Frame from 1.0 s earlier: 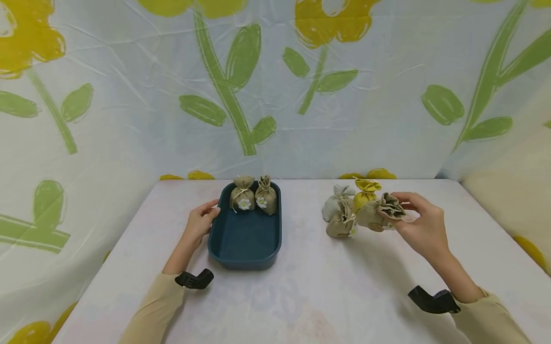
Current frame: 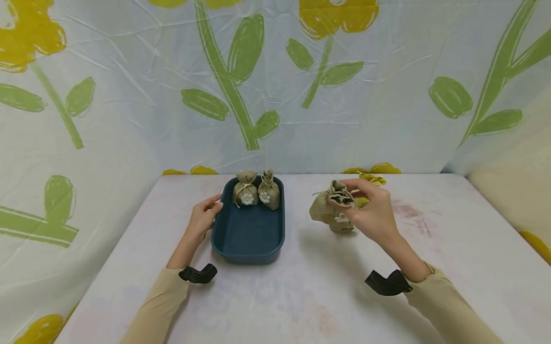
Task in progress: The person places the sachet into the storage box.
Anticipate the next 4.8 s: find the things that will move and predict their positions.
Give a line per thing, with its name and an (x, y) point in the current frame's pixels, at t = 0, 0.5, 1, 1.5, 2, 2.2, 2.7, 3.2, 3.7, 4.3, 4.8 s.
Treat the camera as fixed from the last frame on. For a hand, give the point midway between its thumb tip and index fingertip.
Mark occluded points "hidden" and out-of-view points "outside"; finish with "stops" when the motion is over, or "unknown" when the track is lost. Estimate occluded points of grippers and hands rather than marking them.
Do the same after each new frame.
brown burlap sachet: (329, 205) (295, 208) (273, 209) (264, 205) (253, 202) (250, 202) (245, 203) (241, 206) stops
right hand: (344, 195) (308, 195) (282, 195) (269, 190) (263, 188) (260, 188) (251, 190) (247, 195) (248, 197) (253, 189) (264, 185)

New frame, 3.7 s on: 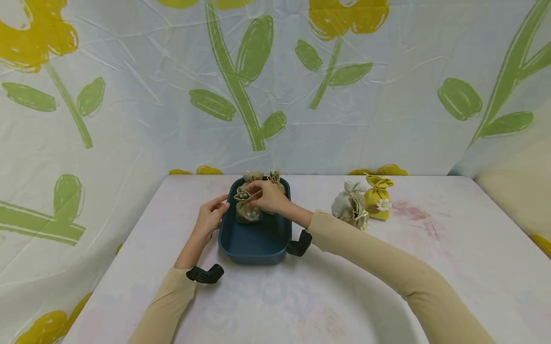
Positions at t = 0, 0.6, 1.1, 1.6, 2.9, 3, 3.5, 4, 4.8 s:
right hand: (255, 198) (260, 190) (272, 186) (294, 184) (366, 187) (368, 189) (374, 202) (372, 209) (370, 209)

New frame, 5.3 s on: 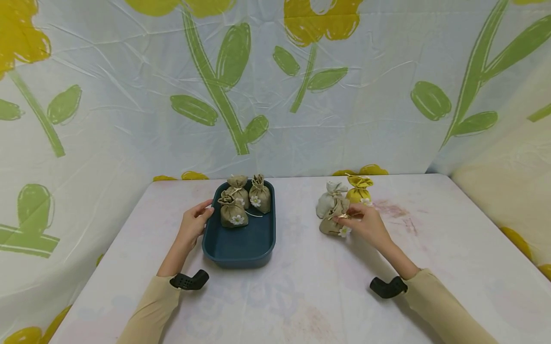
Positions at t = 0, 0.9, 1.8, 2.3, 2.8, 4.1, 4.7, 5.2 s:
brown burlap sachet: (333, 221) (318, 222) (287, 208) (268, 202) (259, 207) (258, 211) stops
right hand: (348, 218) (334, 218) (303, 204) (282, 196) (268, 198) (266, 204) (267, 201) (272, 202)

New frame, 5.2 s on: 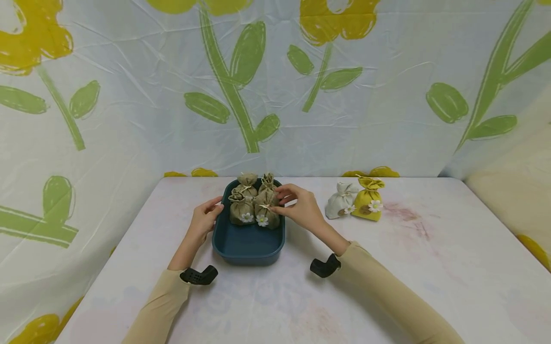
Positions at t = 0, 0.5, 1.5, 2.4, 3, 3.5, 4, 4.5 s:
right hand: (282, 201) (295, 201) (339, 206) (381, 207) (389, 197) (387, 191) (383, 193) (379, 198)

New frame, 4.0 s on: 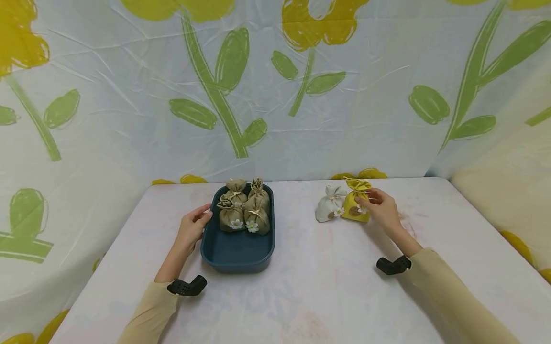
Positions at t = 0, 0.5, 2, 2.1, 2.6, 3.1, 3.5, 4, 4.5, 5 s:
yellow sachet: (356, 204) (355, 206) (354, 214) (353, 214) (348, 216) (332, 218) (313, 219) (292, 218) (267, 220) (243, 228)
right hand: (371, 194) (368, 199) (368, 206) (368, 206) (363, 207) (346, 209) (326, 211) (304, 209) (279, 209) (252, 218)

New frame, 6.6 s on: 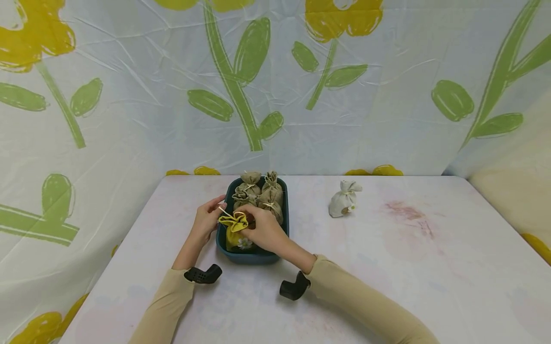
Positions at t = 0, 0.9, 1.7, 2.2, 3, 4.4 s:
right hand: (245, 222) (264, 221) (297, 206) (322, 210) (362, 209) (361, 191)

